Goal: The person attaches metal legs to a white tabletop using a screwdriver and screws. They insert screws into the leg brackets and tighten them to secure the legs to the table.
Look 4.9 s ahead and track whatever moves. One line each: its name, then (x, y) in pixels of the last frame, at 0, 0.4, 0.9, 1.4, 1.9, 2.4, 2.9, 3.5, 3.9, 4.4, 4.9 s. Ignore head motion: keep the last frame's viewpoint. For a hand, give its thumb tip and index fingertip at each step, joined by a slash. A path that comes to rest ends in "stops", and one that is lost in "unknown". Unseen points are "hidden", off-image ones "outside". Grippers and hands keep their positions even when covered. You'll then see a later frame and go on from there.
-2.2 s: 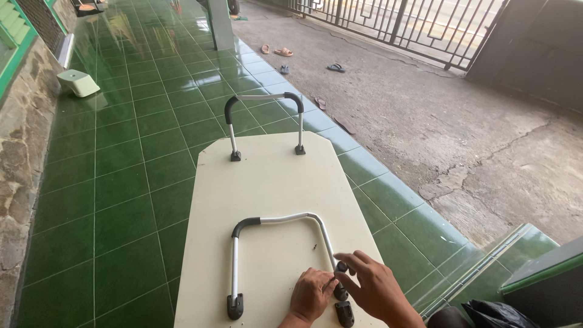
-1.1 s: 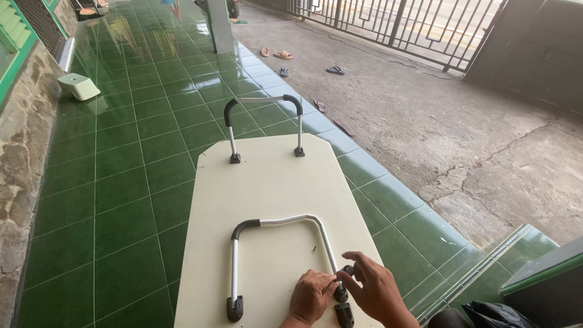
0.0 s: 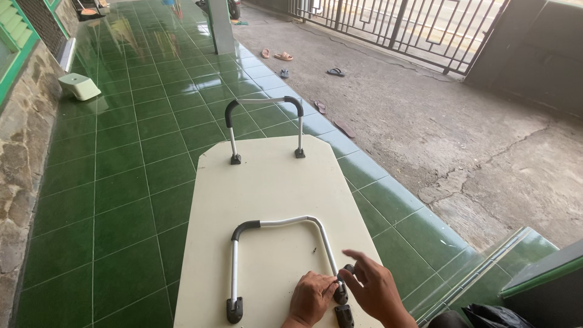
right hand: (341, 272)/(346, 256) (336, 272)/(352, 267) (341, 270)/(359, 270) (339, 272)/(349, 266) (337, 273)/(344, 265) (341, 271)/(344, 261) (342, 273)/(341, 262) (341, 270)/(343, 261) (342, 273)/(341, 256) (339, 275)/(341, 255) (336, 275)/(343, 261)

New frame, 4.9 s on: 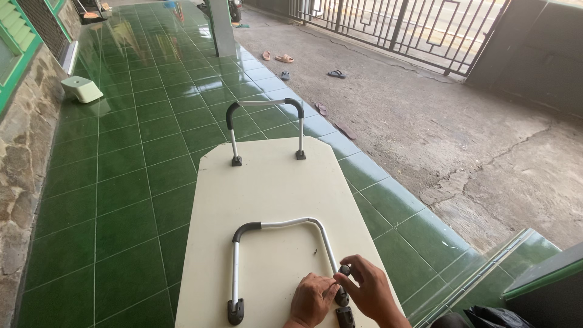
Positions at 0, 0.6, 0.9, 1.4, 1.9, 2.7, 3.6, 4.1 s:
right hand: (337, 276)/(343, 262) (338, 275)/(338, 262) (340, 273)/(340, 262) (339, 266)/(338, 269) (336, 254)/(337, 272) (348, 253)/(339, 255) (344, 248)/(334, 248) (347, 245)/(338, 245)

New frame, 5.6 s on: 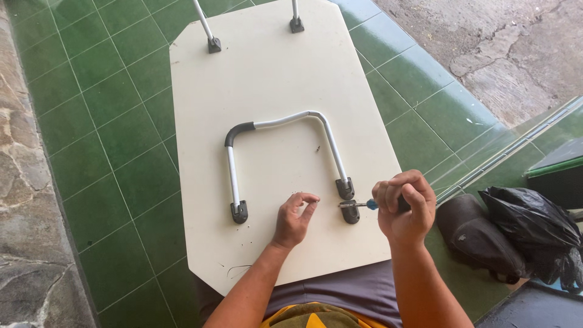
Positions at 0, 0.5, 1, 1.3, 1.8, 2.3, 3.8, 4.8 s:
blue and black screwdriver: (373, 204) (353, 197) (348, 194) (345, 194) (339, 197) (343, 197) (343, 196) (377, 189)
small dark screw: hidden (311, 201) (310, 200) (311, 200) (311, 200) (311, 202) (315, 206) (354, 192)
left hand: (315, 203)/(315, 201) (308, 201)/(309, 189) (308, 201)/(308, 188) (308, 201)/(309, 188) (308, 201)/(310, 189) (310, 204)/(312, 190) (313, 207)/(313, 189) (333, 191)/(340, 177)
right hand: (408, 188)/(394, 184) (396, 181)/(381, 178) (387, 179)/(373, 176) (385, 179)/(371, 177) (376, 185)/(359, 185) (375, 175)/(364, 188) (368, 171)/(362, 187) (393, 164)/(387, 177)

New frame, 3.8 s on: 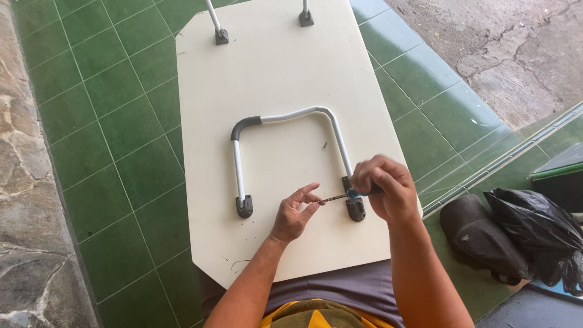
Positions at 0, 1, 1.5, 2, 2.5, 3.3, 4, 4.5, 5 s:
blue and black screwdriver: (353, 193) (388, 186) (380, 182) (376, 186) (381, 176) (385, 176) (383, 173) (379, 179) (374, 182)
small dark screw: (322, 202) (365, 189) (357, 190) hidden hidden hidden hidden hidden hidden
left hand: (320, 203)/(319, 185) (340, 188)/(347, 173) (345, 192)/(347, 176) (366, 193)/(364, 185) (364, 191)/(363, 183) (363, 188)/(361, 180) (363, 190)/(361, 182) (364, 192)/(363, 186) (363, 193)/(360, 187)
right hand: (380, 168)/(373, 184) (406, 162)/(399, 175) (393, 157)/(388, 167) (384, 181)/(371, 180) (372, 179)/(378, 161) (379, 173)/(381, 160) (376, 182)/(379, 161) (382, 183)/(380, 166) (380, 182)/(372, 170)

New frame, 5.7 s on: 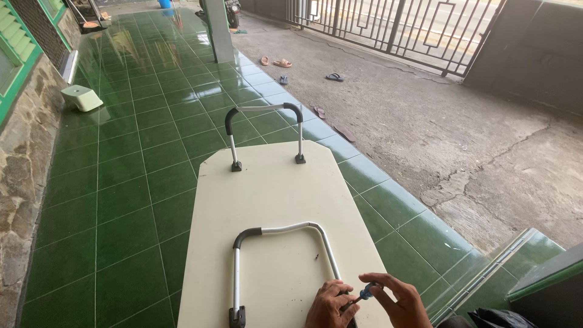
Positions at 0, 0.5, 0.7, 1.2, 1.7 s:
right hand: (371, 289)/(364, 275) (368, 292)/(362, 275) (360, 288)/(367, 282) stops

